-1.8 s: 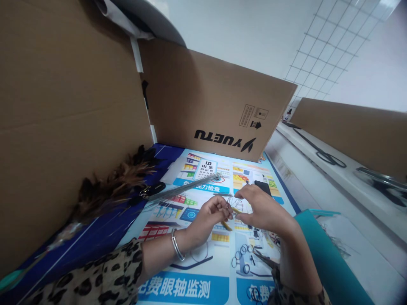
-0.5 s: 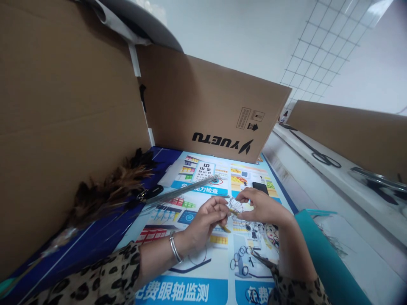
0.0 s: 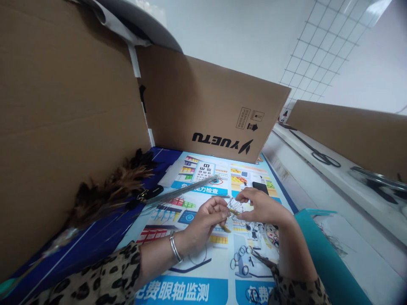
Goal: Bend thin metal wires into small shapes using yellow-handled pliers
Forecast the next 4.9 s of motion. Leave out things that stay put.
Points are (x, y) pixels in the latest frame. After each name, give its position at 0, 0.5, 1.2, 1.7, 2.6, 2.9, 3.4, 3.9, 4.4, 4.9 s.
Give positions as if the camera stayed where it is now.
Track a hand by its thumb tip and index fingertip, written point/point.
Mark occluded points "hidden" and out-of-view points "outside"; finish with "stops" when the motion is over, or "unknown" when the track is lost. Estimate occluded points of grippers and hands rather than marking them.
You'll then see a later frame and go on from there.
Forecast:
bent thin wire loops: (233, 208) (234, 208) (234, 208) (232, 207) (230, 207) (230, 209) (228, 208) (230, 212) (230, 212) (228, 214)
left hand: (227, 215)/(226, 207) (227, 214)/(226, 207) (229, 213)/(227, 206) (226, 209)/(224, 208) (224, 204)/(223, 202) (223, 205)/(222, 201) (223, 206)/(222, 203) (226, 210)/(224, 207) stops

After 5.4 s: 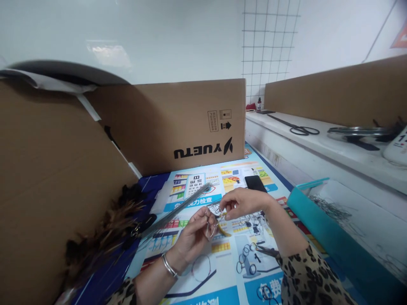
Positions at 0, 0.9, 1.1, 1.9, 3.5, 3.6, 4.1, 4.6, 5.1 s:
bent thin wire loops: (215, 219) (212, 218) (211, 217) (212, 217) (228, 187) stops
left hand: (209, 219)/(208, 217) (209, 219)/(208, 216) (209, 220)/(208, 217) (210, 220)/(208, 217) (203, 208)/(204, 203) (203, 208)/(204, 204) (203, 208)/(206, 205) (203, 209)/(206, 206) (185, 196)/(189, 201)
right hand: (228, 221)/(221, 213) (228, 217)/(225, 213) (228, 216)/(224, 212) (228, 217)/(225, 213) (231, 186)/(233, 188) (232, 182)/(233, 184) unknown

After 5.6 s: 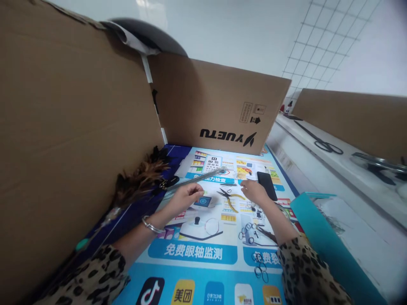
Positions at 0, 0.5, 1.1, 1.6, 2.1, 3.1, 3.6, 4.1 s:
bent thin wire loops: (240, 175) (239, 174) (231, 167) (214, 184) (215, 194) (212, 188) stops
left hand: (202, 192)/(202, 194) (197, 193)/(198, 195) (195, 191)/(195, 194) (193, 190)/(195, 192) (192, 190)/(194, 191) (161, 169)/(162, 170) (160, 177)/(163, 177) unknown
right hand: (245, 188)/(243, 186) (242, 173)/(243, 173) (234, 165)/(235, 167) (216, 180)/(216, 180) (218, 194)/(219, 193) (215, 222)/(218, 223) (211, 224)/(215, 222) (236, 184)/(236, 186)

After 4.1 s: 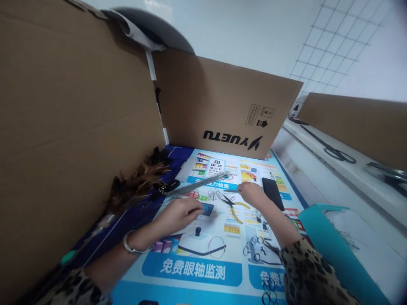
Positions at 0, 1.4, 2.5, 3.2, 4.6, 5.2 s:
bundle of short straight wires: (230, 191) (227, 188) (240, 186) (240, 189) (218, 160) (216, 157)
right hand: (242, 193)/(241, 195) (235, 191)/(233, 190) (242, 191)/(241, 193) (242, 193)/(242, 196) (233, 188)/(232, 192) (239, 188)/(239, 187)

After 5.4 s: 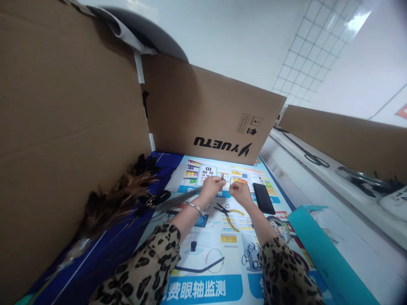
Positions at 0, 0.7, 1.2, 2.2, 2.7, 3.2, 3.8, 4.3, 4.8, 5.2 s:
bundle of short straight wires: (223, 179) (228, 191) (227, 191) (230, 189) (231, 191) (231, 190) (235, 194) (230, 200) (227, 200) (223, 190)
left hand: (225, 181)/(222, 187) (229, 190)/(227, 195) (227, 194)/(225, 199) (228, 185)/(227, 183) (230, 187)/(230, 185) (232, 186)/(232, 184) (230, 181)/(230, 180) (232, 183)/(232, 183) (230, 180)/(230, 180) (229, 177)/(230, 176)
right hand: (232, 190)/(231, 191) (230, 195)/(228, 196) (230, 195)/(228, 195) (233, 192)/(233, 195) (234, 192)/(233, 195) (233, 192)/(233, 195) (237, 199)/(238, 199) (234, 203)/(235, 203) (231, 201)/(231, 202) (226, 193)/(228, 194)

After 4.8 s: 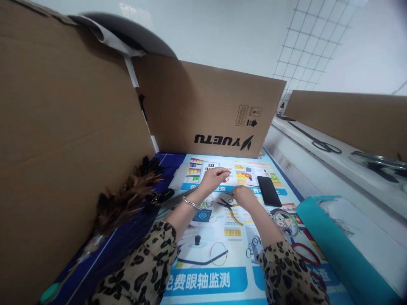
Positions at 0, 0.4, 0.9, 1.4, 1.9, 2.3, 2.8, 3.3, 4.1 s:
bundle of short straight wires: (230, 194) (226, 185) (223, 210) (223, 210) (221, 218) (223, 219) (223, 222) (219, 223) (215, 224)
left hand: (229, 174)/(230, 173) (227, 171)/(229, 170) (226, 168)/(228, 167) (216, 214)/(219, 217) (210, 220)/(213, 220) (209, 220)/(213, 220) (211, 222)/(217, 216) (213, 226)/(219, 223) (208, 226)/(210, 228)
right hand: (234, 195)/(235, 196) (229, 187)/(231, 188) (228, 215)/(232, 216) (232, 213)/(233, 213) (231, 219)/(234, 219) (234, 213)/(235, 214) (235, 218)/(232, 219) (228, 222)/(226, 223) (222, 227)/(221, 225)

